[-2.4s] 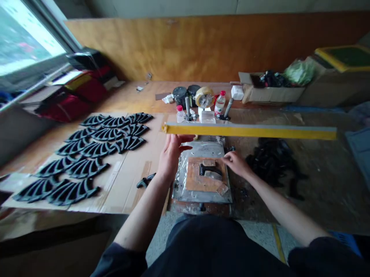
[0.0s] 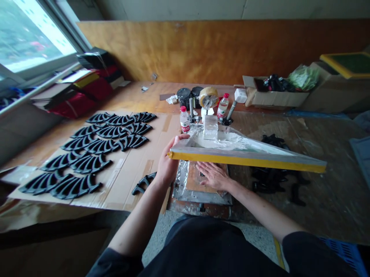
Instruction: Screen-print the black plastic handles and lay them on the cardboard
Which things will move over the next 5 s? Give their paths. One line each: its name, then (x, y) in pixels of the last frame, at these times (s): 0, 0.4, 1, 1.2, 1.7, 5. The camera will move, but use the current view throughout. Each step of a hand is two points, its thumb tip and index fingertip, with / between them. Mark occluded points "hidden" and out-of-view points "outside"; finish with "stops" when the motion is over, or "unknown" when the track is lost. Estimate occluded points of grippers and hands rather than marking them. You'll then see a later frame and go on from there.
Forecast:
aluminium screen-printing frame: (228, 150) (222, 168) (214, 171) (214, 171) (215, 172) (217, 173)
small ink-covered squeegee: (210, 128) (210, 128) (208, 168) (215, 177) (209, 155) (208, 143)
black plastic handle: (207, 172) hidden hidden hidden hidden (138, 186)
left hand: (180, 140)/(189, 140) (182, 160)/(188, 161) (190, 178)/(188, 171) (190, 178)/(188, 171) (189, 176)/(186, 168) (187, 169)/(188, 165)
right hand: (203, 182)/(202, 169) (249, 154)/(245, 151) (212, 169)/(209, 170) (216, 176)/(213, 179) (207, 162)/(203, 156) (244, 149)/(243, 149)

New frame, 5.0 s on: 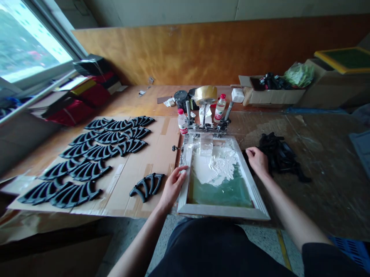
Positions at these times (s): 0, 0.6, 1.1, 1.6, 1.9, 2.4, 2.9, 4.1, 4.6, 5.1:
aluminium screen-printing frame: (217, 175) (214, 173) (214, 174) (230, 145) (231, 136) (231, 133) stops
small ink-covered squeegee: (206, 145) (211, 181) (205, 172) (207, 123) stops
black plastic handle: (158, 182) (158, 182) (158, 182) (158, 182) (158, 182) (158, 182) (158, 182) (129, 168) (128, 161) (133, 162)
black plastic handle: (151, 184) (151, 184) (151, 184) (151, 184) (151, 184) (151, 184) (151, 184) (124, 166) (122, 161) (127, 163)
black plastic handle: (144, 187) (144, 187) (144, 187) (144, 187) (144, 187) (144, 187) (144, 187) (115, 165) (115, 160) (122, 164)
black plastic handle: (137, 192) (137, 192) (137, 192) (137, 192) (137, 192) (137, 192) (137, 192) (120, 167) (112, 162) (116, 166)
black plastic handle: hidden hidden hidden (209, 172) (208, 171) (133, 197) (132, 198) (115, 168) (105, 164) (110, 167)
left hand: (185, 172)/(187, 168) (189, 177)/(187, 172) (190, 177)/(187, 170) (173, 139)/(185, 138) (188, 152)/(194, 153) (143, 192)/(149, 196) (140, 196)/(138, 204) (141, 181)/(138, 173) (128, 173)/(125, 166) (154, 159)/(153, 156)
right hand: (243, 149)/(241, 149) (215, 177)/(213, 181) (207, 173)/(205, 169) unknown

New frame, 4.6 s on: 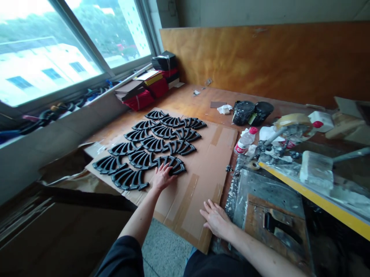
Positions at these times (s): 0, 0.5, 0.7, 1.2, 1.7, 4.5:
aluminium screen-printing frame: (330, 189) (330, 189) (328, 193) (265, 217) (264, 218) (278, 228)
small ink-covered squeegee: (317, 172) (317, 172) (317, 172) (317, 172) (317, 270) (308, 203)
black plastic handle: (280, 227) (281, 223) (285, 233) hidden hidden (221, 222)
left hand: (174, 176)/(172, 168) (213, 181)/(209, 174) (291, 191)/(281, 176) (266, 227)/(248, 203) (257, 221)/(245, 203) (273, 233)/(261, 215)
right hand: (204, 229)/(200, 213) (268, 252)/(262, 225) (306, 254)/(293, 241) (312, 210)/(322, 190) (309, 260)/(307, 266) unknown

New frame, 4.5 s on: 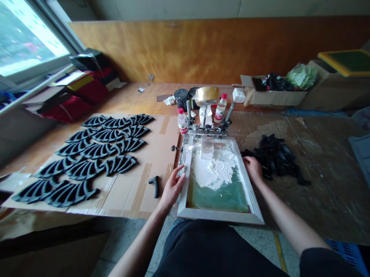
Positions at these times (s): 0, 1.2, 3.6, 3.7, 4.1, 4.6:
small ink-covered squeegee: (207, 148) (206, 163) (206, 149) (206, 152) (212, 182) (207, 155)

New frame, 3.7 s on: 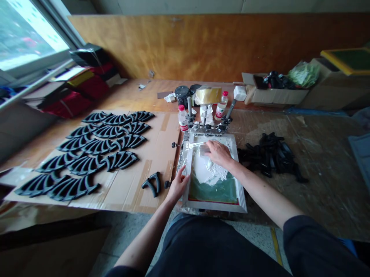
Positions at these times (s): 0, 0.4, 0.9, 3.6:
aluminium screen-printing frame: (212, 170) (213, 171) (214, 172) (231, 134)
small ink-covered squeegee: (206, 148) (212, 178) (207, 151) (211, 123)
left hand: (189, 175)/(185, 167) (189, 175)/(186, 168) (188, 174)/(185, 165) (193, 189)/(186, 193)
right hand: (206, 154)/(205, 147) (215, 176)/(211, 179) (207, 157)/(204, 149) (238, 158)/(235, 157)

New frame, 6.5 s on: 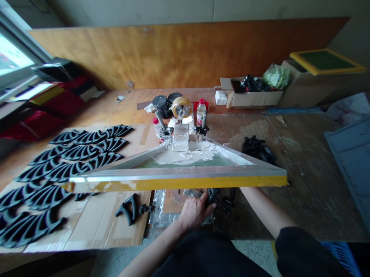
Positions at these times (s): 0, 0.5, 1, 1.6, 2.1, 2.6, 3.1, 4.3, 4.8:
aluminium screen-printing frame: (182, 162) (182, 162) (182, 162) (184, 196) (188, 189) (188, 191) (181, 195) (187, 158) (187, 158)
small ink-covered squeegee: (180, 138) (180, 138) (180, 138) (180, 138) (173, 186) (168, 208) (157, 157) stops
black plastic handle: (210, 197) (220, 190) (196, 183) hidden hidden hidden hidden (117, 218) (89, 238)
black plastic handle: hidden hidden hidden hidden hidden hidden hidden (223, 163) (187, 188)
left hand: (213, 205)/(207, 202) (221, 193)/(221, 182) (152, 177)/(156, 178) (148, 195)/(157, 191) (163, 198)/(163, 185) (163, 199)/(162, 185) (132, 185)/(150, 181) (127, 216)/(126, 230) (129, 175)/(137, 175)

